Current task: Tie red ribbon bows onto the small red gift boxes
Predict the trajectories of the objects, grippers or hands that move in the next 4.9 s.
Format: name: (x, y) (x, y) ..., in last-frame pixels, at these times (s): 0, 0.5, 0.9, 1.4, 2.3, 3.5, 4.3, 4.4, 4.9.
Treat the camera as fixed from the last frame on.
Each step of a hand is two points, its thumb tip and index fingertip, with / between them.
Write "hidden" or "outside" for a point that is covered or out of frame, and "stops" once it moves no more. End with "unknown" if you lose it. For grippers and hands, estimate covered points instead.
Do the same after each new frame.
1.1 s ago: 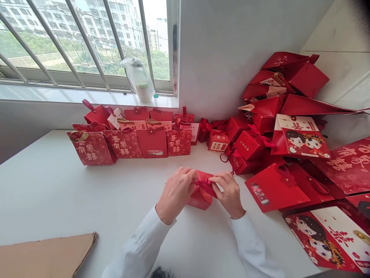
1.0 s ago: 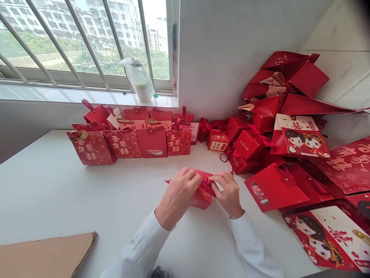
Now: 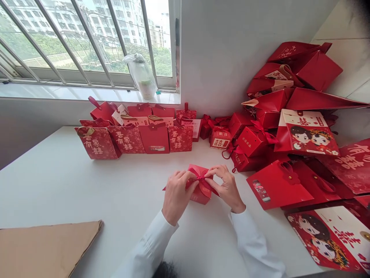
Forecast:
left hand: (196, 181)/(197, 184) (194, 182)/(200, 185) (192, 181)/(200, 179) (193, 182)/(198, 184) (201, 176)/(203, 179) (191, 166)/(194, 172) (205, 174)/(205, 175) (204, 175)/(204, 178) (207, 180)/(207, 178)
right hand: (207, 177)/(205, 177) (212, 175)/(204, 178) (214, 169)/(209, 172) (207, 178)/(212, 179) (204, 178)/(211, 182) (205, 175)/(214, 178) (207, 172)/(214, 175) (207, 171)/(214, 174) (205, 169)/(211, 173)

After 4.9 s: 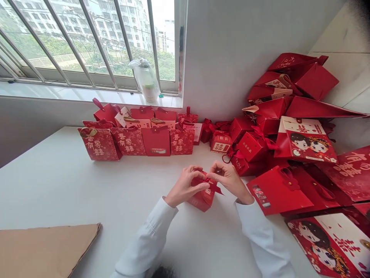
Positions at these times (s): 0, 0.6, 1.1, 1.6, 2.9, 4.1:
red satin ribbon bow: (209, 181) (209, 179) (209, 179) (208, 181) (202, 183) (209, 183)
left hand: (209, 184)/(209, 182) (207, 177)/(206, 182) (207, 177)/(205, 182) (205, 172)/(203, 171) (195, 179)/(190, 178) (202, 183)/(207, 188)
right hand: (207, 173)/(213, 177) (219, 185)/(223, 185) (210, 185)/(211, 189) (205, 189)/(211, 196) (207, 178)/(210, 173) (211, 178)/(213, 171)

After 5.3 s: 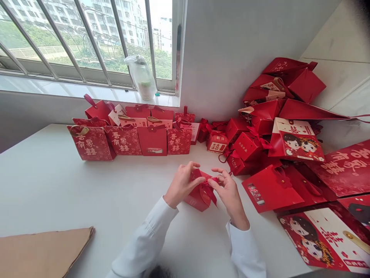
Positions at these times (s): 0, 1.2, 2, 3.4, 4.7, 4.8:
left hand: (204, 175)/(201, 168) (197, 174)/(199, 167) (206, 180)/(202, 165) (195, 167)/(192, 162) (186, 185)/(179, 192) (186, 186)/(177, 193)
right hand: (209, 178)/(212, 171) (206, 180)/(208, 171) (210, 178)/(212, 168) (223, 176)/(225, 171) (213, 178)/(211, 176) (207, 181)/(206, 179)

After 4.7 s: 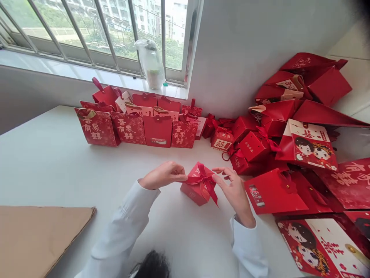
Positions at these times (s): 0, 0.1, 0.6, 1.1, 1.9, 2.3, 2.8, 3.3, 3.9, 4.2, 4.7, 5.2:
left hand: (187, 178)/(179, 184) (186, 179)/(177, 184) (183, 182)/(177, 187) (203, 179)/(203, 184) (201, 178)/(202, 184) (201, 177)/(202, 184) (201, 176)/(201, 183) (199, 176)/(201, 182) (198, 176)/(199, 183) (197, 177)/(199, 183) (197, 177)/(199, 183) (200, 164)/(196, 166)
right hand: (214, 174)/(213, 172) (208, 177)/(207, 175) (209, 175)/(206, 179) (210, 178)/(208, 178) (208, 178)/(205, 180) (208, 178)/(205, 180) (208, 178)/(205, 181) (212, 176)/(210, 177) (210, 177)/(211, 184) (211, 176)/(211, 183) (210, 174)/(211, 182) (213, 173)/(210, 177)

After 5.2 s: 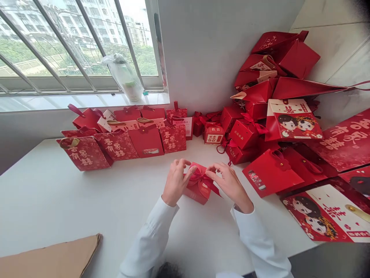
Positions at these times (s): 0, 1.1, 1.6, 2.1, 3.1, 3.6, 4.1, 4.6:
left hand: (193, 165)/(191, 167) (195, 167)/(197, 174) (210, 198)/(211, 199) (212, 191)/(217, 194) (195, 197)/(198, 200) (193, 190)/(195, 201) (206, 180)/(207, 181) (198, 182)/(197, 174)
right hand: (208, 171)/(207, 175) (203, 176)/(208, 184) (213, 174)/(213, 171) (210, 176)/(212, 181) (206, 177)/(218, 182) (206, 176)/(218, 183) (210, 176)/(217, 186) (212, 173)/(214, 176)

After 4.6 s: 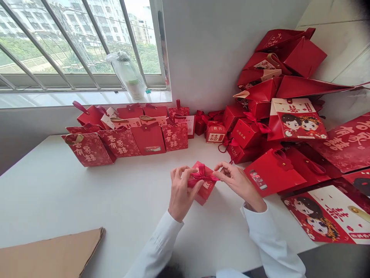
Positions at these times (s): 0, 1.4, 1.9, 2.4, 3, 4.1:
left hand: (200, 179)/(198, 172) (200, 204)/(196, 214) (202, 204)/(195, 217) (202, 175)/(205, 179) (203, 176)/(202, 177) (201, 173)/(197, 178)
right hand: (213, 171)/(215, 174) (202, 165)/(204, 170) (200, 165)/(202, 171) (200, 166)/(202, 171) (200, 166)/(202, 170) (212, 159)/(210, 163)

